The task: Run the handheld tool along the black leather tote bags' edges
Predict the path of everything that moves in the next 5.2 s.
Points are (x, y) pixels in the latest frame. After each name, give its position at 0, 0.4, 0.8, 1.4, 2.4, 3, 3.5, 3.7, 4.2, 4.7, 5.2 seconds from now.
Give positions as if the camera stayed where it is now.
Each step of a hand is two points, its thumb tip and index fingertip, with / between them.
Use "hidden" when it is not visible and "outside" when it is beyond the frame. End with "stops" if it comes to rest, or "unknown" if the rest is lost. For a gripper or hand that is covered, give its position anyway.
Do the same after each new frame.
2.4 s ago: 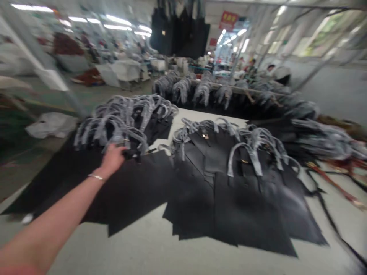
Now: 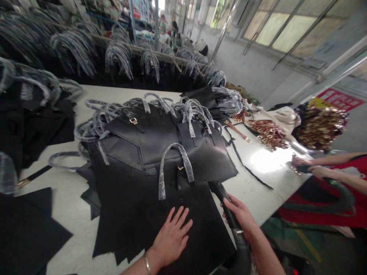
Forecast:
black handheld trimmer with hose: (228, 208) (221, 203) (224, 195) (202, 225) (197, 226) (194, 209) (174, 219) (177, 222) (208, 219) (211, 217) (209, 228)
black leather tote panel with wrapped handle: (192, 231) (191, 231) (191, 230) (185, 238) (182, 239) (183, 240) (185, 238) (185, 238) (183, 242) (183, 240) (184, 234)
left hand: (185, 237)/(194, 222) (185, 236)/(195, 222) (185, 237)/(195, 222) (189, 240)/(192, 225) (166, 212)/(168, 195) (167, 214)/(168, 193) (160, 213)/(165, 189) (160, 213)/(165, 188) (167, 213)/(169, 194) (168, 213)/(172, 202) (167, 212)/(172, 202)
right hand: (222, 198)/(221, 193) (216, 192)/(215, 194) (220, 184)/(221, 179) (197, 220)/(194, 211) (193, 221)/(192, 211) (191, 214)/(194, 201) (172, 223)/(173, 208) (174, 225)/(175, 212) (204, 215)/(205, 206) (205, 206)/(203, 201) (207, 228)/(206, 214)

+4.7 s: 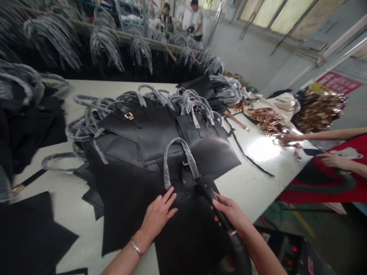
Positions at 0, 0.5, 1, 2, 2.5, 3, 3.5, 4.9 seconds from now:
black handheld trimmer with hose: (217, 208) (215, 218) (172, 230) (180, 225) (168, 233) (164, 235) (166, 233) hidden
black leather tote panel with wrapped handle: (190, 231) (191, 226) (197, 227) (191, 231) (192, 229) (186, 226) (186, 227) (182, 220)
left hand: (174, 206)/(177, 195) (173, 206)/(176, 195) (171, 246)/(177, 239) (152, 217)/(158, 213) (153, 201)/(150, 204) (146, 188)/(147, 193) (150, 208)/(148, 201) (172, 180)/(178, 171)
right hand: (210, 198)/(208, 192) (214, 218)/(211, 205) (170, 236)/(169, 217) (180, 236)/(181, 215) (169, 247)/(170, 223) (167, 251)/(165, 227) (170, 251)/(167, 225) unknown

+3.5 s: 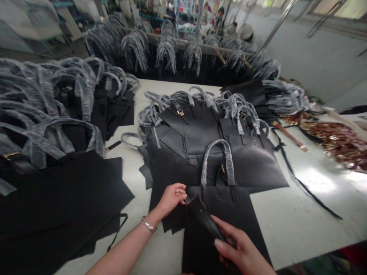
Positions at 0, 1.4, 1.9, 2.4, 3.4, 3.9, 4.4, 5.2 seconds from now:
black handheld trimmer with hose: (206, 223) hidden hidden (233, 226) (239, 238) (249, 220) (235, 234) (238, 232)
black leather tote panel with wrapped handle: (222, 228) (219, 219) (223, 204) (229, 219) (225, 238) stops
left hand: (189, 196)/(187, 190) (212, 178)/(219, 171) (220, 162)/(219, 164) (212, 186)/(214, 197) (225, 220)/(227, 211) (213, 214)/(213, 201) (213, 201)/(213, 209) (218, 203)/(217, 212)

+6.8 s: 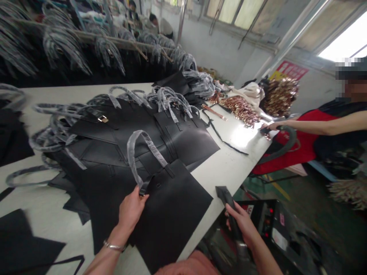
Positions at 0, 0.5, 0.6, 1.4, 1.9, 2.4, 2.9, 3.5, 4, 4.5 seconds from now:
black handheld trimmer with hose: (228, 206) (228, 202) (232, 200) (238, 199) (223, 192) (210, 196) (216, 186) (224, 203) (228, 191) (221, 192)
black leather tote panel with wrapped handle: (169, 214) (170, 213) (165, 210) (196, 200) (195, 199) (190, 212) stops
left hand: (146, 194)/(143, 189) (145, 194)/(143, 190) (146, 190)/(142, 185) (192, 187)/(195, 175) (187, 207)/(189, 197) (187, 216)/(192, 203) (188, 215)/(192, 202) (187, 213)/(191, 202) (186, 215)/(192, 204) (185, 216)/(192, 204)
right hand: (225, 204)/(226, 199) (225, 199)/(225, 195) (229, 199)/(229, 194) (234, 201)/(239, 193) (220, 195)/(224, 187) (204, 192)/(203, 187) (211, 183)/(213, 179) (219, 195)/(219, 197) (223, 186)/(223, 185) (217, 186)/(218, 183)

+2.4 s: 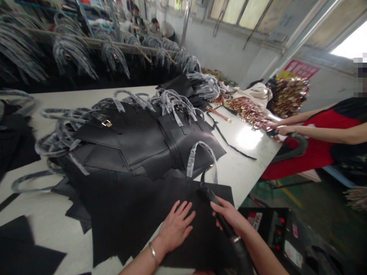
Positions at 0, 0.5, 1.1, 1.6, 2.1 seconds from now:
black handheld trimmer with hose: (216, 206) (222, 196) (231, 215) (236, 202) (228, 202)
right hand: (210, 202)/(208, 196) (217, 192)/(219, 187) (226, 206)/(225, 208) (230, 196)/(230, 194) (223, 195)/(224, 191)

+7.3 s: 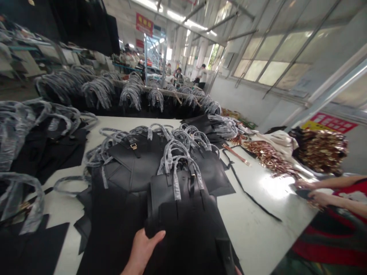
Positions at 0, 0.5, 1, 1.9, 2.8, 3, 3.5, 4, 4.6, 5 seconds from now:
black handheld trimmer with hose: hidden (217, 256) (217, 251) (237, 250) (203, 273) (198, 255) (174, 257) (148, 256) (152, 266) (163, 258)
black leather tote panel with wrapped handle: (189, 237) outside (178, 271) (179, 272) outside outside outside outside stops
stack of black leather tote panels: (166, 191) (153, 207) stops
left hand: (166, 231)/(163, 229) (164, 253)/(173, 239) (177, 262)/(187, 247) outside/(189, 264) outside outside outside outside outside outside

